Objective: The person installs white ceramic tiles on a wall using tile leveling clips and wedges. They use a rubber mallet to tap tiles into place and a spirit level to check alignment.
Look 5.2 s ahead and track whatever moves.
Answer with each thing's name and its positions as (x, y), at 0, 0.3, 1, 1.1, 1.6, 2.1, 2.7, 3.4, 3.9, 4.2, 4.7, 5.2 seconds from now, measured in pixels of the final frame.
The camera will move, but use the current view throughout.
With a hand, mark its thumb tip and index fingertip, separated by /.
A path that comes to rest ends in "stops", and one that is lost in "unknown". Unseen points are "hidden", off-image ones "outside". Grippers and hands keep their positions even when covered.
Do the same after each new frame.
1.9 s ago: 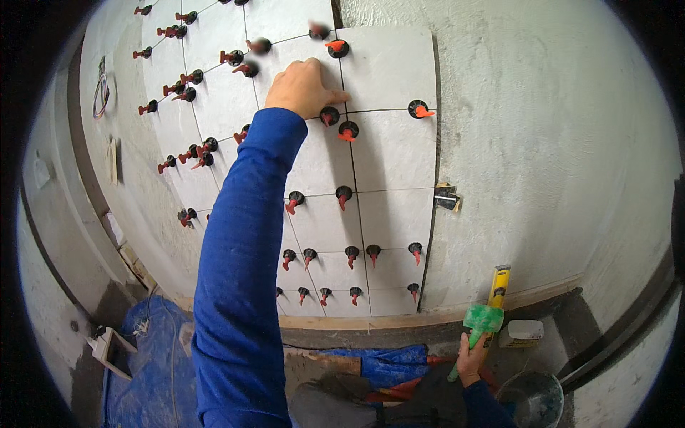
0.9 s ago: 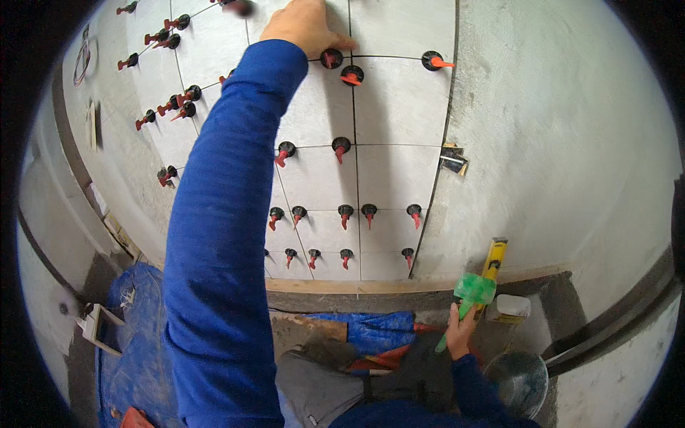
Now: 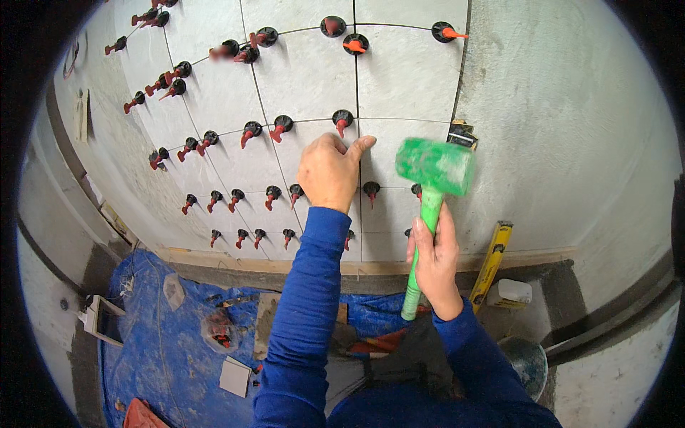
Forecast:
green rubber mallet: (431, 200) (418, 181) (418, 171) (432, 171) (475, 150) (474, 155) (417, 189) (456, 222) (452, 278) (454, 284) (454, 287) (453, 269)
left hand: (370, 142)/(339, 159) (370, 143)/(340, 160) (371, 140)/(339, 158) (370, 140)/(338, 157) (368, 142)/(339, 160) (368, 143)/(341, 161) (366, 140)/(338, 158) (353, 142)/(329, 158) (398, 172)/(388, 152) (410, 157)/(388, 115) (379, 163)/(383, 125) (307, 305)/(316, 302)
right hand: (417, 223)/(427, 196) (406, 199)/(412, 181) (409, 189)/(408, 177) (422, 187)/(422, 172) (467, 158)/(459, 163) (461, 169)/(457, 158) (407, 206)/(413, 185) (444, 235)/(449, 217) (441, 284)/(452, 272) (444, 292)/(457, 279) (446, 294)/(459, 280) (444, 281)/(457, 269)

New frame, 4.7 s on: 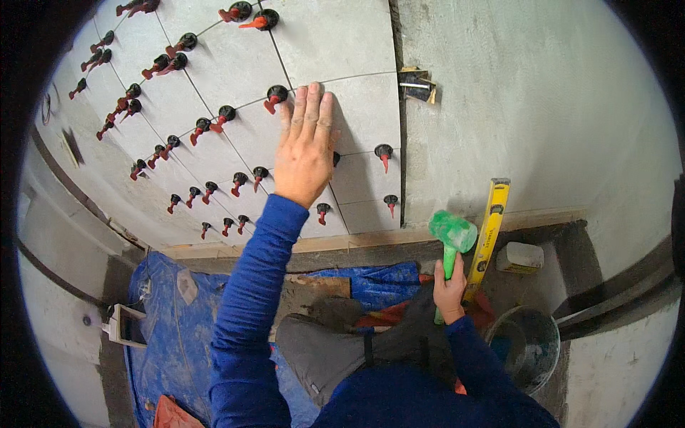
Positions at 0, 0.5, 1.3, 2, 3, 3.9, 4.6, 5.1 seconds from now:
green rubber mallet: (449, 255) (450, 234) stops
left hand: (335, 130)/(328, 90) (300, 284)/(309, 279) (297, 301)/(310, 300) (305, 302)/(312, 301) (319, 302)/(323, 300) (351, 220)/(343, 201) (357, 216)/(362, 212) (334, 203)/(351, 212)
right hand: (440, 263)/(455, 247) (440, 248)/(453, 234) (438, 246)/(449, 233) stops

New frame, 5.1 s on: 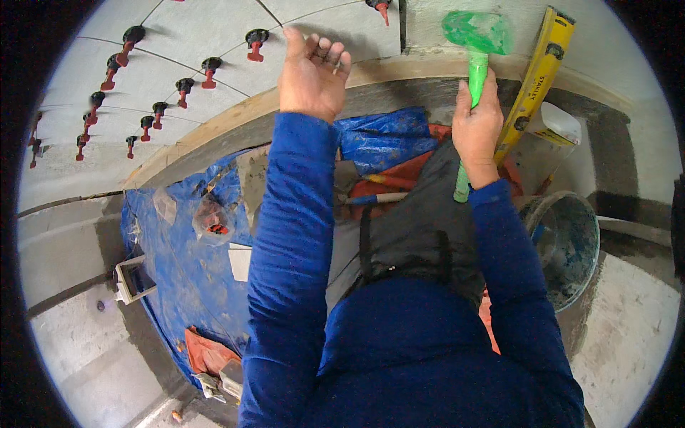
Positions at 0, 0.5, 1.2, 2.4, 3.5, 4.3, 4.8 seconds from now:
green rubber mallet: (477, 68) (480, 70) (485, 67) (481, 70) (477, 72) (463, 72) (462, 71)
left hand: (283, 31)/(315, 39) (292, 26)/(321, 33) (294, 25)/(330, 32) (336, 177)/(331, 179) (343, 174)/(336, 175) (331, 176)/(328, 176) unknown

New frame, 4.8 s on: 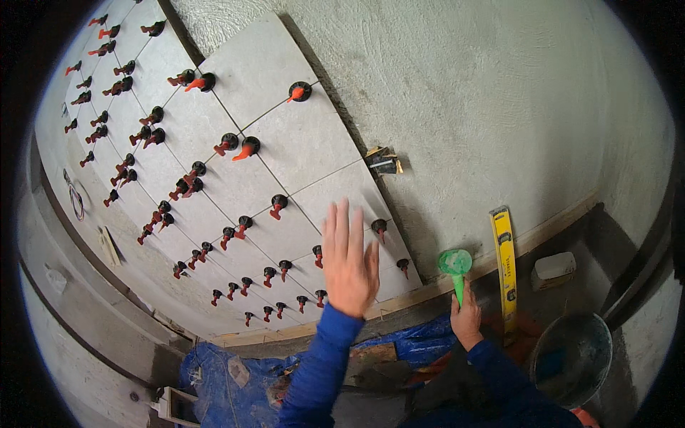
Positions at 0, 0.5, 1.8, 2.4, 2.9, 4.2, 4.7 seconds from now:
green rubber mallet: (458, 282) (459, 283) (465, 281) (481, 283) (485, 274) (472, 284) (453, 297)
black and orange tile leveling clip: outside outside outside outside outside (301, 416) (378, 302)
left hand: (373, 241)/(357, 211) (373, 214)/(341, 182) (373, 219)/(331, 190) (319, 390)/(310, 382) outside (309, 417)/(312, 420) (386, 308)/(387, 305)
right hand: (455, 296)/(467, 275) (457, 297)/(468, 277) (461, 292)/(469, 274) (473, 289)/(474, 287) (473, 281)/(481, 277) (469, 291)/(475, 278) (454, 304)/(464, 278)

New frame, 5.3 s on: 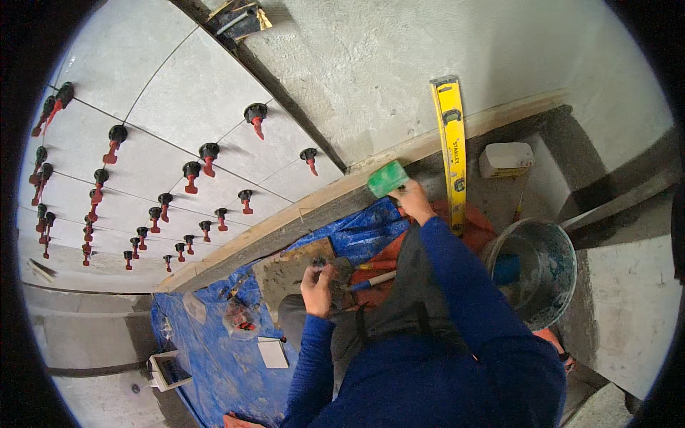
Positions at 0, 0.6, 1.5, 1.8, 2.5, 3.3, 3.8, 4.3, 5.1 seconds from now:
green rubber mallet: (394, 186) (410, 193) stops
black and orange tile leveling clip: (318, 265) (336, 229) (274, 150) (238, 54) (226, 24) (216, 33) (223, 83) (229, 70) (242, 52)
left hand: (326, 267)/(326, 273) (346, 238)/(340, 236) (249, 166)/(290, 154) (232, 113)/(270, 102) (262, 124)/(287, 119) (251, 152)/(277, 141) (201, 107)/(240, 77) (229, 100)/(266, 72) (181, 134)/(196, 135)
right hand: (389, 191)/(397, 185) (378, 228)/(380, 206) (288, 182)/(294, 194) (249, 69)/(273, 90) (258, 25)/(256, 18) (236, 50)/(233, 41) (257, 116)/(242, 100) (228, 87)/(256, 98) (245, 86)/(283, 78)

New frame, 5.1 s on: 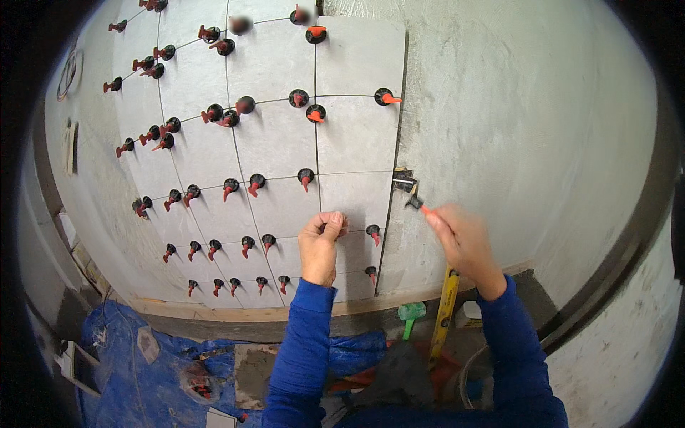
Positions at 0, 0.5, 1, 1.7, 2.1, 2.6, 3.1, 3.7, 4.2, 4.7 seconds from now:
black and orange tile leveling clip: (418, 205) (394, 180) (388, 178) (388, 177) (391, 178) (386, 174) (383, 175) stops
left hand: (338, 213)/(345, 219) (374, 240)/(377, 248) (372, 232)/(379, 238) (377, 180)/(396, 184) (380, 176)/(399, 182) (374, 175)/(392, 182) (371, 176)/(395, 174) (370, 173)/(390, 173) (377, 167)/(378, 176) (368, 178)/(389, 166)
right hand: (427, 222)/(432, 226) (408, 200)/(410, 196) (398, 199)/(401, 195) (396, 200)/(399, 194) (397, 198)/(400, 194) (387, 190)/(392, 187) (390, 192)/(393, 185) (388, 191)/(393, 188) (383, 185)/(392, 188) (381, 190)/(387, 190)

